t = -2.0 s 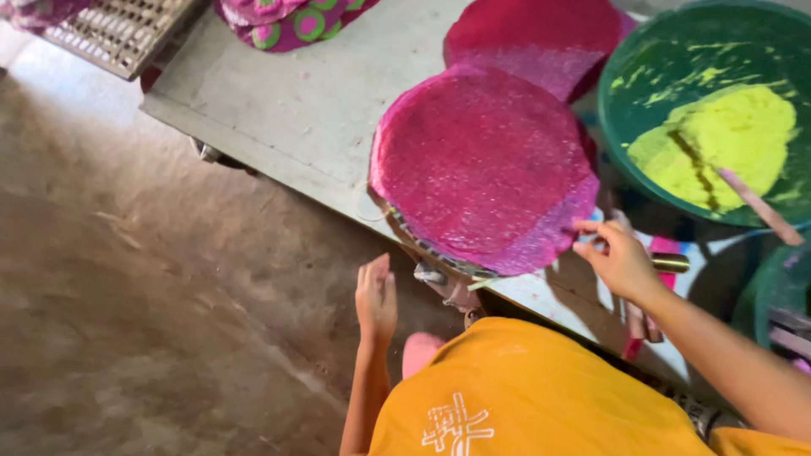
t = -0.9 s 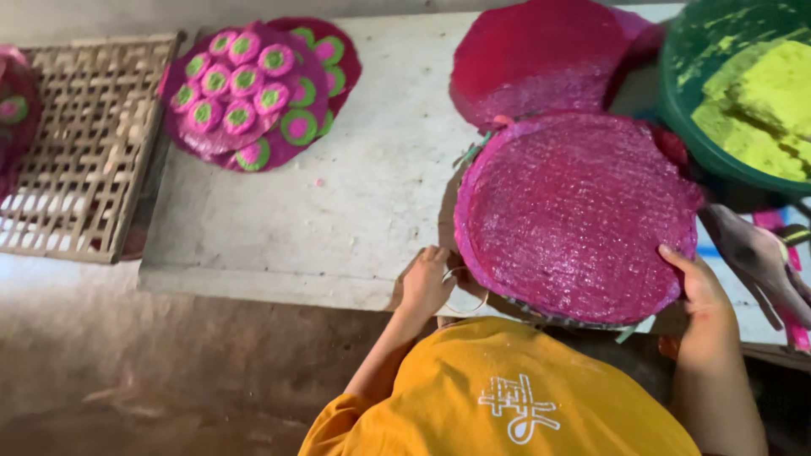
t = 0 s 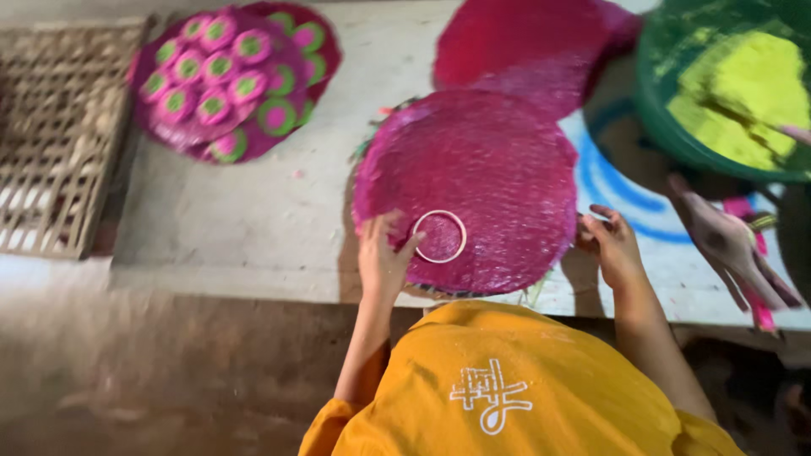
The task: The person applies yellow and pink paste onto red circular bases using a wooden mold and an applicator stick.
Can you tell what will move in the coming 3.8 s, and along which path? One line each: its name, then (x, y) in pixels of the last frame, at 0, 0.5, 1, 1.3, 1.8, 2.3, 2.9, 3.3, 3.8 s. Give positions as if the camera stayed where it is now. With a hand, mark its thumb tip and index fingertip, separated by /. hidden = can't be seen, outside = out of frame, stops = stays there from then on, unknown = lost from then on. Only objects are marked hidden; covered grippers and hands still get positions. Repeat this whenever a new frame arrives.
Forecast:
round woven tray with magenta sheet: (466, 193) (469, 193) (496, 199) (513, 202) (509, 205) (504, 211) stops
white plastic ring: (440, 237) (440, 237) (440, 237) (440, 237) (440, 237) (440, 237) (450, 239) (474, 235) (465, 218)
closed wooden press with brass nozzle: (729, 243) (737, 244) (687, 254) (683, 263) stops
wooden press mold with brass barrel: outside outside outside outside outside outside (712, 184) (600, 174) (461, 246)
wooden press plunger with white piston: outside outside outside outside outside outside (759, 230) (639, 216) (460, 209)
left hand: (419, 239)/(396, 221) (392, 227)/(383, 207) (416, 249)/(410, 226) (424, 259)/(432, 232) (431, 274)/(433, 246) (405, 280)/(386, 264) (435, 240)/(427, 236) (480, 263)/(476, 250) (335, 202)/(370, 201)
right hand: (588, 217)/(589, 205) (736, 288)/(799, 269) (708, 295)/(735, 277) outside outside outside (737, 232)/(726, 200) (712, 232)/(650, 214) (531, 189)/(545, 229)

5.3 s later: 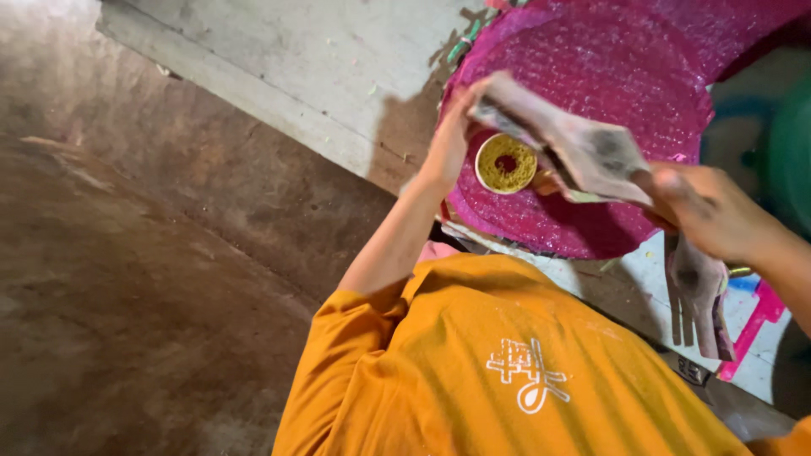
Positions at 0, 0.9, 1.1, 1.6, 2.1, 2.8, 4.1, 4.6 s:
wooden press mold with brass barrel: (564, 171) (596, 212) (568, 289) (586, 367) (632, 216) (575, 163) (546, 128) (489, 143)
wooden press plunger with white piston: (596, 152) (648, 228) (625, 354) outside (772, 212) (692, 106) (670, 52) (569, 75)
wooden applicator stick: outside outside outside outside outside (795, 200) (733, 182) (717, 193)
left hand: (477, 100)/(501, 84) (569, 238)/(644, 181) (546, 323)/(595, 303) (574, 340)/(594, 341) (611, 254)/(643, 270) (587, 204)/(598, 182) (580, 146)/(581, 60) (524, 162)/(515, 133)
right hand: (664, 173)/(666, 212) (672, 304)/(685, 259) (711, 411)/(763, 340) outside/(694, 434) outside (795, 241)/(779, 215) (731, 197)/(703, 168) (666, 206)/(658, 177)

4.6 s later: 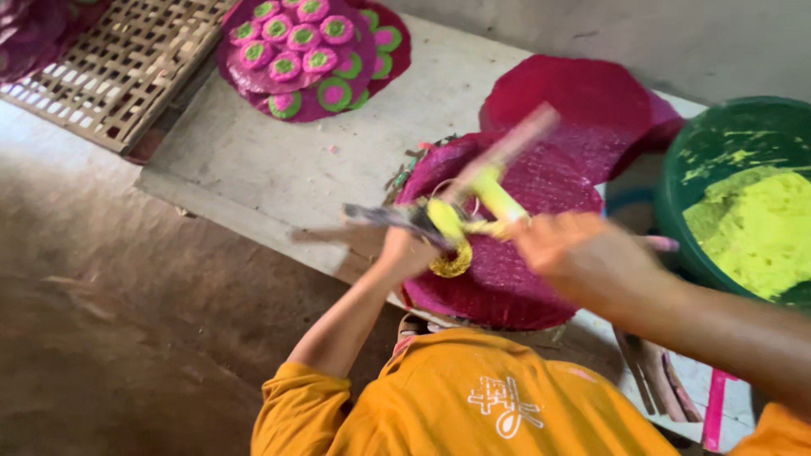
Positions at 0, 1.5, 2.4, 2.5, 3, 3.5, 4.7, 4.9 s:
round woven tray with magenta sheet: (501, 231) (501, 231) (501, 231) (501, 231) (501, 231) (501, 231) (520, 234) (514, 217)
wooden press mold with brass barrel: (433, 224) (422, 222) (432, 185) (435, 189) (427, 190) (487, 272) (608, 216) (598, 208)
wooden press plunger with white piston: (479, 175) (458, 178) (449, 125) (450, 125) (467, 129) (630, 256) (675, 248) (658, 237)
wooden applicator stick: (558, 234) (571, 239) (507, 253) (520, 241) (729, 217) hidden hidden hidden
left hand: (457, 235)/(449, 216) (451, 237)/(445, 213) (445, 195)/(443, 168) (445, 192)/(446, 168) (451, 212)/(450, 194) (505, 309)/(519, 273) (447, 242)/(431, 221) (456, 265)/(448, 233)
right hand: (542, 252)/(533, 232) (560, 250)/(546, 235) (509, 256)/(502, 233) (519, 252)/(510, 237) (725, 228)/(757, 202) (619, 274)/(664, 189) (613, 311)/(587, 274) (603, 296)/(579, 262)

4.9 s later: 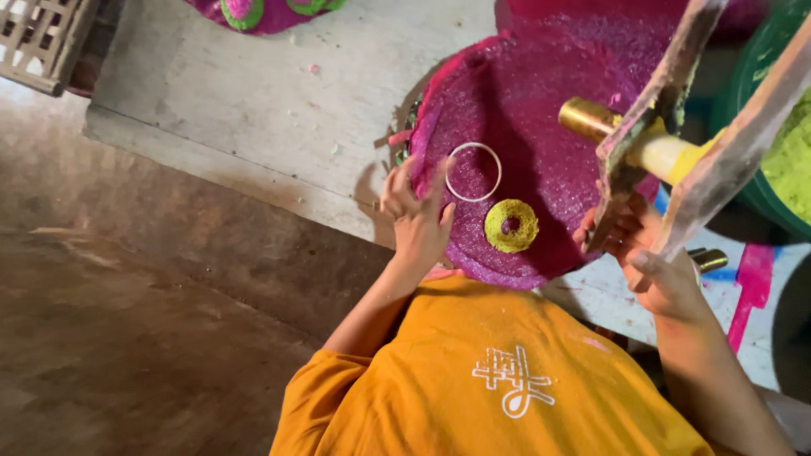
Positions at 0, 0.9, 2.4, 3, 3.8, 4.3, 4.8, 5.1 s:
white plastic ring: (473, 172) (473, 172) (473, 172) (466, 183) (465, 127) stops
wooden press mold with brass barrel: (636, 137) (489, 221) (485, 182) (629, 151) (507, 158) (495, 137) (498, 114) (513, 120)
wooden press plunger with white piston: (716, 175) (551, 195) (515, 166) (711, 148) (547, 129) (516, 112) (517, 94) (546, 108)
left hand: (453, 204)/(440, 171) (389, 128)/(457, 73) (402, 98)/(419, 102) (472, 223)/(473, 139) (414, 39)/(475, 29) (400, 44)/(423, 61) (409, 25)/(425, 42) (432, 57)/(467, 49)
right hand: (638, 255)/(603, 203) (591, 224)/(548, 249) (560, 181)/(567, 231) (749, 198)/(636, 201) (588, 146)/(558, 193) (547, 128)/(569, 179) (538, 114)/(554, 146) (580, 125)/(597, 155)

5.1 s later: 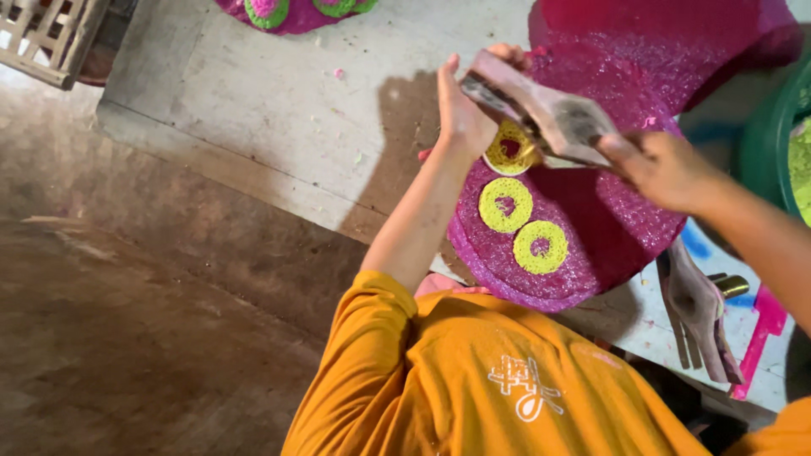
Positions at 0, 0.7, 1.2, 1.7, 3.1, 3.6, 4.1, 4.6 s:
white plastic ring: (509, 147) (557, 127) (587, 114) stops
wooden press mold with brass barrel: (539, 133) (755, 217) (594, 274) (611, 395) (508, 198) (586, 154) (752, 88) (751, 43)
wooden press plunger with white piston: (573, 123) (803, 234) (633, 317) outside (554, 114) (652, 71) outside outside
wooden applicator stick: hidden hidden (799, 148) (799, 148) (799, 148) outside outside outside
green basin of yellow paste: (783, 146) (783, 146) (783, 146) (783, 146) outside outside stops
left hand: (459, 62)/(496, 57) (523, 160)/(559, 72) (605, 344)/(652, 312) (575, 370)/(609, 368) (536, 216)/(544, 196) (618, 181)/(613, 155) (787, 107)/(782, 103) (791, 73)/(785, 59)
right hand: (608, 143)/(618, 173) (791, 301)/(699, 274) (679, 377)/(724, 330) outside (801, 281)/outside outside outside outside

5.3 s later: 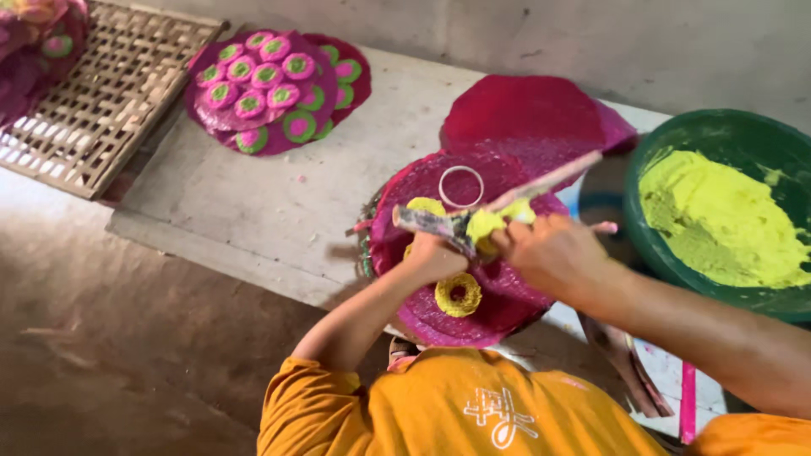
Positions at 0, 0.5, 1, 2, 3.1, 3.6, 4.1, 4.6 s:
round woven tray with magenta sheet: (466, 247) (466, 247) (466, 247) (466, 247) (466, 247) (466, 247) (488, 245) (477, 231)
wooden press mold with brass barrel: (466, 231) (433, 233) (422, 229) (422, 208) (461, 294) (434, 275) (538, 227) (535, 213)
wooden press plunger with white piston: (513, 200) (473, 190) (466, 171) (434, 142) (567, 285) (501, 276) (592, 251) (586, 233)
wooden applicator stick: (545, 225) (489, 231) (488, 227) (476, 244) (721, 251) (721, 251) (721, 251) hidden
left hand: (495, 248)/(486, 219) (453, 246)/(451, 208) (442, 235)/(439, 193) (432, 210)/(412, 162) (479, 315)/(482, 295) (449, 298)/(469, 273) (422, 181)/(425, 174) (416, 279)/(385, 238)
right hand: (518, 243)/(516, 235) (477, 252)/(475, 243) (477, 243)/(475, 235) (488, 258)/(487, 236) (550, 307)/(577, 250) (506, 315)/(510, 245) (534, 315)/(527, 280) (529, 289)/(523, 261)

